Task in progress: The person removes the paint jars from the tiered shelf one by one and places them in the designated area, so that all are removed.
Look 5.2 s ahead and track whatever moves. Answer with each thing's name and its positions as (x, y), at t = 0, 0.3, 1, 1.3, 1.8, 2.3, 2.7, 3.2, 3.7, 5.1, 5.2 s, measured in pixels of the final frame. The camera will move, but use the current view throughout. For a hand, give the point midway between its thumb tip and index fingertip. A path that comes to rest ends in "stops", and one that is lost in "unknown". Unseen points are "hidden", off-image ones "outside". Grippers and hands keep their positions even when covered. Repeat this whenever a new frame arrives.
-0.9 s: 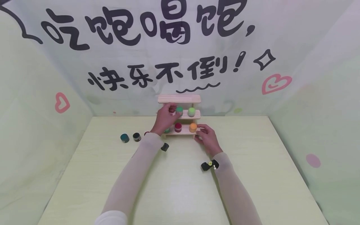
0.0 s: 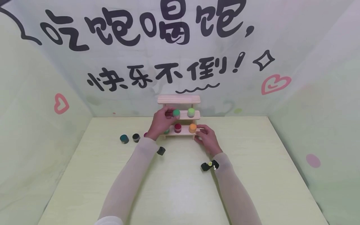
green paint jar: (177, 114) (173, 116) (165, 121) (162, 124) (151, 129) (139, 137) (134, 144) (135, 147) (134, 147) hidden hidden
left hand: (178, 113) (175, 115) (166, 121) (163, 123) (153, 128) (140, 137) (135, 143) (135, 146) (134, 147) (151, 129) (154, 128)

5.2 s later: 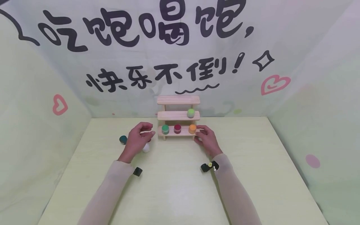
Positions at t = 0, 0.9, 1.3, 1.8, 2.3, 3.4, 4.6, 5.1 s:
lime green paint jar: (191, 113) (191, 113) (191, 113) (191, 113) (191, 113) (178, 117) (156, 132) (142, 137)
left hand: (153, 129) (174, 115) (183, 110) (190, 110) (192, 111) (180, 116) (157, 131) (144, 136)

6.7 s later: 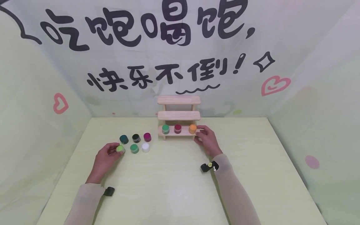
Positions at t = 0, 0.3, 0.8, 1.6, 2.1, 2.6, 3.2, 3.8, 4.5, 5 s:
green paint jar: (165, 129) (165, 129) (165, 129) (165, 129) (165, 129) (166, 128) (166, 129) (162, 130) (156, 137) (151, 145)
left hand: (120, 148) (119, 144) (130, 137) (151, 128) (161, 125) (166, 125) (168, 127) (164, 129) (158, 137) (153, 145)

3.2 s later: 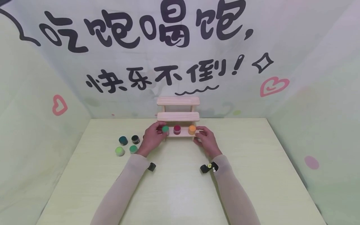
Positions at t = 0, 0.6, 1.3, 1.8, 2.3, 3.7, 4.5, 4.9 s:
green paint jar: (165, 130) (161, 132) (155, 139) (150, 147) (145, 154) (142, 164) stops
left hand: (168, 128) (163, 130) (157, 138) (152, 146) (147, 154) (143, 163) (151, 146) (156, 140)

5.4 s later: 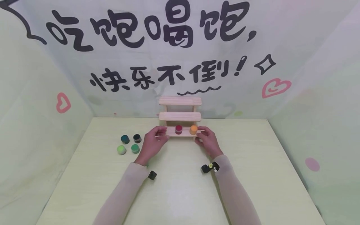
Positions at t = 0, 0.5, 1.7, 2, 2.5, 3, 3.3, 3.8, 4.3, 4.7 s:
dark red paint jar: (179, 129) (179, 129) (177, 131) (175, 133) (168, 137) (159, 141) (152, 143) (140, 149) (134, 154) (132, 160)
left hand: (168, 133) (176, 129) (179, 132) (178, 133) (171, 138) (161, 141) (154, 144) (142, 149) (136, 155) (134, 160)

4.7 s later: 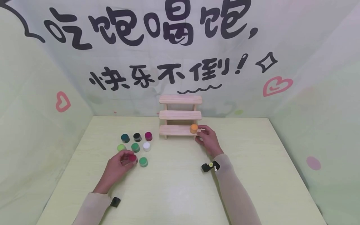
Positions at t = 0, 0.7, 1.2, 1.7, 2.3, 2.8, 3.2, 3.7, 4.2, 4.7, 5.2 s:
left hand: (134, 158) (133, 161) (133, 156) (141, 148) (155, 140) (169, 134) (180, 130) (191, 127) (196, 127) stops

